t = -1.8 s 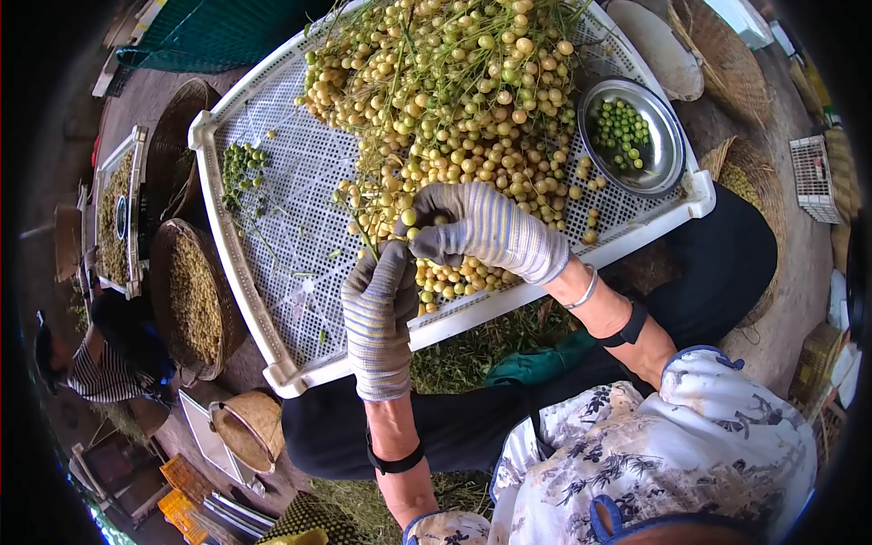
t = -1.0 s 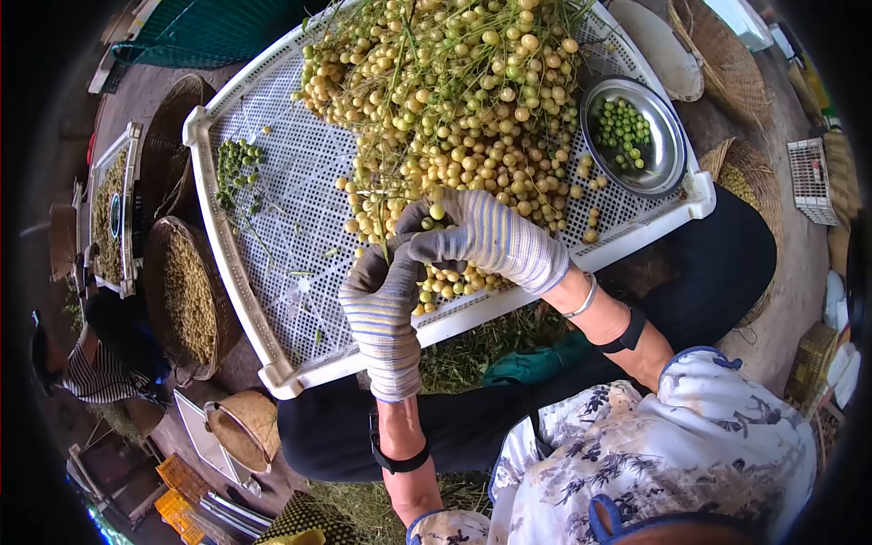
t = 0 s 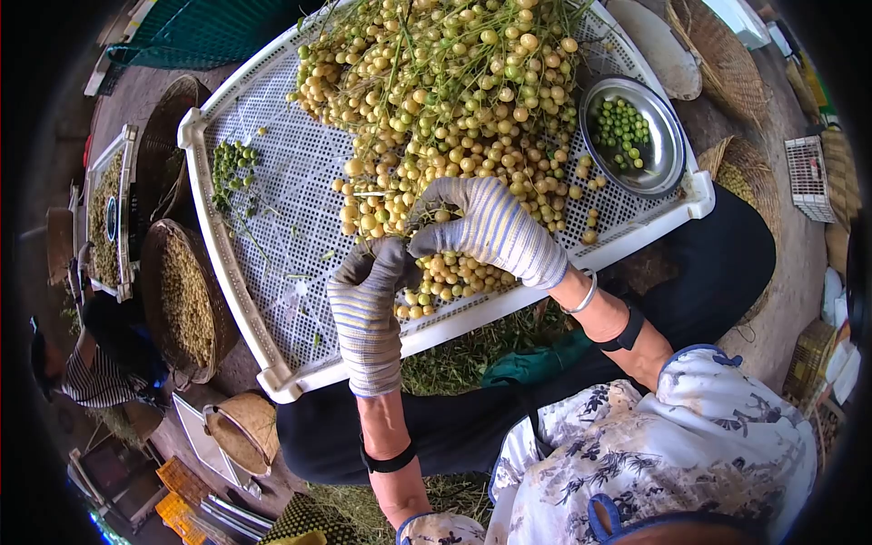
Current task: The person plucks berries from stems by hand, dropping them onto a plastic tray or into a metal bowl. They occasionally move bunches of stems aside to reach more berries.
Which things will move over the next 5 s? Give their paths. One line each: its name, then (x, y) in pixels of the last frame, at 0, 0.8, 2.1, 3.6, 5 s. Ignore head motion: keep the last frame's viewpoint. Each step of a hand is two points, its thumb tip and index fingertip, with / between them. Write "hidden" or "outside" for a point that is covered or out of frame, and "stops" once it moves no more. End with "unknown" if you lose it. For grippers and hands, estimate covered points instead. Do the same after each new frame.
small berry sprig: (381, 243) (377, 250) (375, 252) (410, 254) (441, 277)
left hand: (385, 243)/(400, 244) (376, 255)/(394, 247) (367, 261)/(389, 246) (424, 271)/(426, 266) (415, 270)/(439, 286)
right hand: (410, 248)/(417, 219) (445, 196)/(429, 198) (435, 258)/(430, 258) (421, 255)/(415, 234) (428, 250)/(426, 231)

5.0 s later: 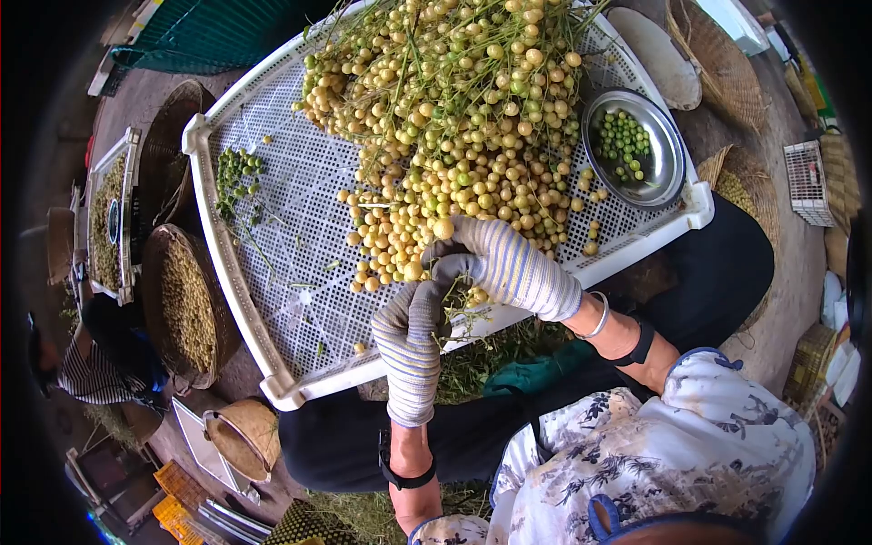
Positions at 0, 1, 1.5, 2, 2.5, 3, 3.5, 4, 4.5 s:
small berry sprig: (447, 289) (459, 323) hidden hidden hidden hidden hidden hidden hidden
stem with yellow berries: hidden hidden (369, 75) (355, 74) (358, 193) (374, 241) (372, 246) (373, 246) (379, 240)
left hand: (421, 282)/(445, 298) (450, 325)/(459, 339) (280, 519)/(292, 518) (311, 538)/(321, 539) (346, 195)/(368, 182) (390, 256)/(393, 238) (375, 267)/(384, 264) (402, 261)/(403, 254) (399, 260)/(407, 272)
right hand: (435, 263)/(432, 243) (457, 300)/(438, 298) (373, 53)/(356, 51) (363, 38)/(344, 37) (446, 224)/(419, 206) (413, 283)/(391, 251) (429, 217)/(419, 204) (383, 257)/(386, 224) (406, 242)/(395, 234)

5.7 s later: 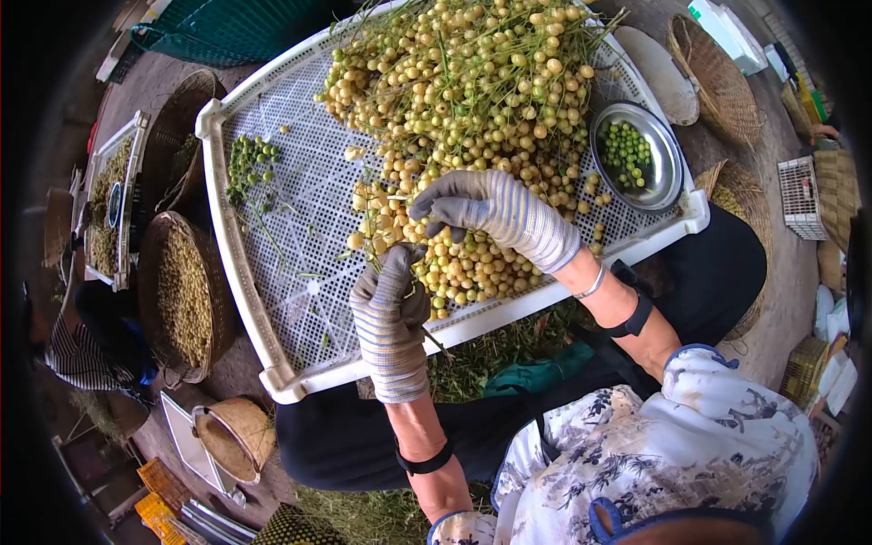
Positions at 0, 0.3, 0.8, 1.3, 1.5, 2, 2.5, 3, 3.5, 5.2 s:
stem with yellow berries: (388, 237) (415, 229) (427, 225) (408, 226) (415, 233) (415, 249) (415, 262) (417, 271) (431, 270) hidden
left hand: (399, 251)/(413, 259) (426, 255)/(432, 262) (418, 250)/(425, 249) (407, 250)/(411, 251) (412, 254)/(419, 258) (407, 256)/(422, 253) (409, 255)/(412, 245) (411, 264)/(413, 245) (420, 268)/(441, 267) unknown
right hand: (436, 217)/(422, 199) (421, 238)/(406, 220) (445, 210)/(417, 217) (413, 241)/(404, 217) (420, 237)/(397, 224) (444, 204)/(414, 214) (437, 177)/(423, 174) (431, 210)/(429, 196) (443, 215)/(421, 222) unknown

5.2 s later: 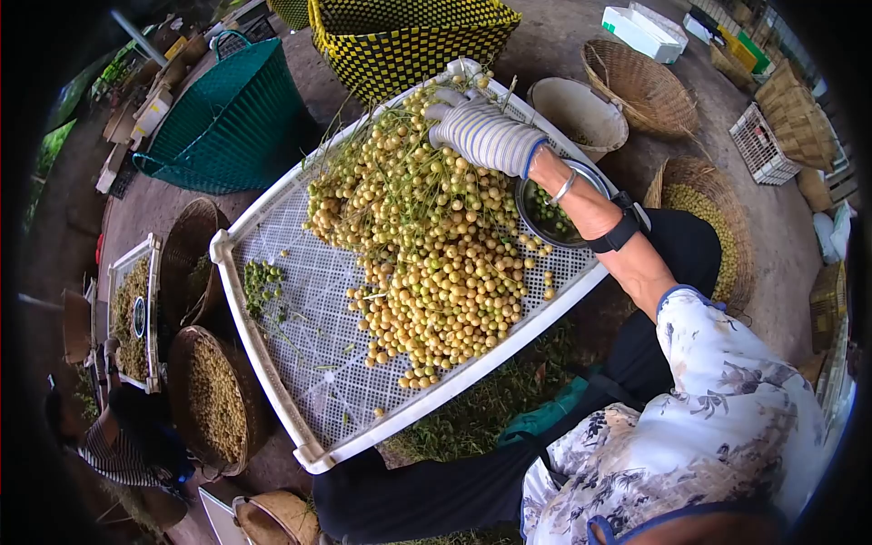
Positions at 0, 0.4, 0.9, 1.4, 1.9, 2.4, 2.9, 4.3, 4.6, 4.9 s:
long branched berry stem: hidden (459, 131) (462, 137) (414, 276) (397, 300) (388, 304) (391, 305) stops

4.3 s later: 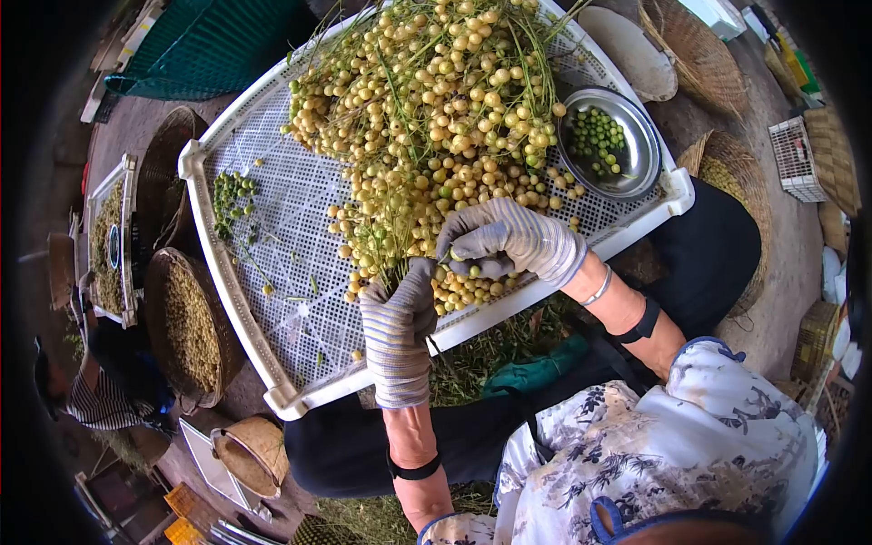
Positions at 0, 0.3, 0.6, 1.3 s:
right hand: (457, 245)/(445, 251) (488, 211)/(460, 239) (468, 229)/(453, 229) (499, 190)/(481, 194)

